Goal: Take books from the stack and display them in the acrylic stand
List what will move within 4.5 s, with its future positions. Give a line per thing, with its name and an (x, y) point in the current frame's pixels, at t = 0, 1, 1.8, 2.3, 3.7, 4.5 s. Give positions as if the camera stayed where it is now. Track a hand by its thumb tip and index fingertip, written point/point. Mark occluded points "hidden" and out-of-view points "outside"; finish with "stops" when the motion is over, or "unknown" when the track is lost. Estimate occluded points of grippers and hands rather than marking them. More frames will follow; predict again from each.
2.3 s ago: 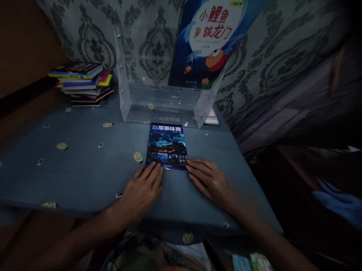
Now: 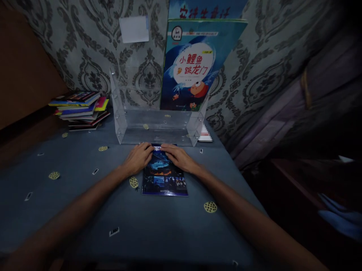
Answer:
left hand: (151, 153)/(155, 150) (153, 153)/(156, 151) (175, 160)/(177, 151) (175, 161)/(180, 159) (179, 198)/(191, 195) (155, 155)/(156, 148)
right hand: (166, 154)/(157, 150) (179, 154)/(172, 151) (182, 152)/(173, 146) (181, 152)/(173, 147) (180, 154)/(172, 150) (169, 164)/(169, 152)

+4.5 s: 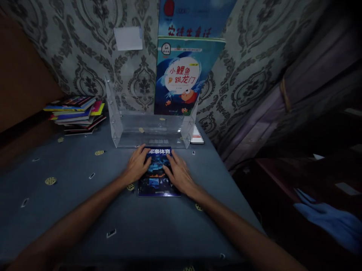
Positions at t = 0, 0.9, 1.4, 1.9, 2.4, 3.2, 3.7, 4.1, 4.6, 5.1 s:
dark blue magazine with white title: (158, 169) (158, 173) (164, 168) (165, 165) (173, 170) (171, 171) (169, 165) (163, 160) (164, 154) (165, 158)
left hand: (150, 158)/(152, 152) (146, 146)/(148, 149) (152, 134)/(162, 134) (164, 166)/(163, 149) (168, 172)/(162, 151) (167, 171)/(160, 150) (162, 154)/(156, 139) (156, 151)/(151, 137) (149, 162)/(156, 136) (148, 165)/(154, 140)
right hand: (164, 167)/(164, 155) (161, 169)/(163, 153) (174, 151)/(172, 143) (176, 162)/(179, 138) (175, 174)/(182, 152) (174, 173)/(183, 153) (177, 163)/(182, 148) (175, 164)/(178, 147) (181, 160)/(178, 152) (182, 165)/(179, 156)

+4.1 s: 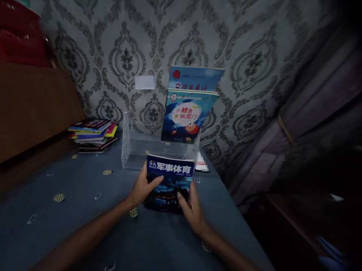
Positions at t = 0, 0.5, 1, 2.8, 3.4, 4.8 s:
dark blue magazine with white title: (168, 185) (169, 179) (168, 182) (185, 132) (182, 137) (181, 136)
left hand: (162, 176)/(158, 161) (154, 186)/(162, 160) (153, 189)/(159, 164) (168, 138)/(170, 123) (169, 137)/(167, 134) (168, 136)/(165, 133)
right hand: (179, 190)/(182, 173) (185, 187)/(182, 178) (186, 192)/(183, 182) (198, 139)/(197, 135) (199, 141)/(199, 131) (200, 133)/(197, 131)

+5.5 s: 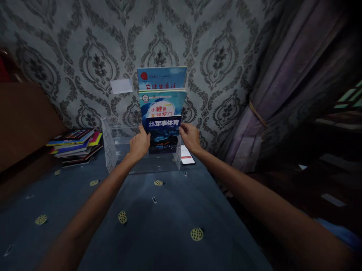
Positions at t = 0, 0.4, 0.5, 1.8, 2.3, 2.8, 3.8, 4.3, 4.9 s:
black magazine with pink trim: (71, 137) (71, 137) (71, 137) (71, 137) (71, 137) (71, 137) (72, 136) (69, 140) (68, 146)
left hand: (148, 135)/(142, 128) (148, 135)/(141, 126) (148, 135)/(140, 127) outside/(235, 255) unknown
right hand: (179, 128)/(176, 125) (180, 129)/(178, 125) (180, 129)/(178, 125) (181, 153)/(183, 149) (165, 173)/(166, 170) unknown

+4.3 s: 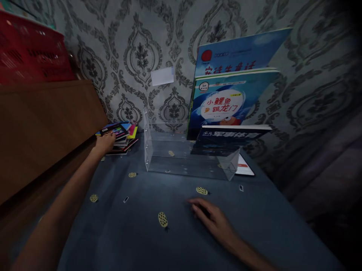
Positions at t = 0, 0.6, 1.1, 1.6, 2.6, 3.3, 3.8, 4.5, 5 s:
black magazine with pink trim: (112, 132) (112, 138) (114, 149) (117, 167) (121, 181) (154, 218) (205, 221) stops
left hand: (112, 141)/(115, 136) (115, 145)/(118, 135) (115, 161)/(119, 150) (112, 179)/(122, 166) (126, 168)/(127, 163) (144, 197)/(150, 185) (178, 198)/(184, 178) (179, 200)/(187, 178) (179, 199)/(189, 182)
right hand: (192, 205)/(186, 204) (191, 206)/(186, 205) (190, 207)/(185, 206) (191, 208)/(185, 206) (192, 209)/(186, 207) (194, 212)/(187, 210) (209, 202)/(203, 195) (205, 197)/(199, 185) (214, 194)/(206, 183)

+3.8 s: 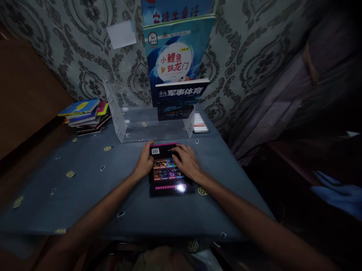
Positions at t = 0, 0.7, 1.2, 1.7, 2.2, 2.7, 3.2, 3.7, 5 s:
black magazine with pink trim: (170, 169) (171, 168) (171, 169) (168, 168) (165, 168) (164, 167) (158, 167) (154, 173) (152, 174)
left hand: (150, 158)/(154, 142) (150, 159)/(156, 140) (151, 158)/(158, 144) (149, 156)/(156, 145) (155, 154)/(162, 148) (165, 151)/(172, 148) (164, 152)/(173, 150) (181, 168)/(172, 155) (178, 166)/(172, 158)
right hand: (173, 155)/(170, 151) (170, 152)/(167, 145) (177, 148)/(172, 143) (176, 150)/(170, 145) (180, 148)/(172, 143) (181, 149)/(173, 141) (180, 147)/(174, 142) (180, 145)/(175, 144) (181, 151)/(174, 150)

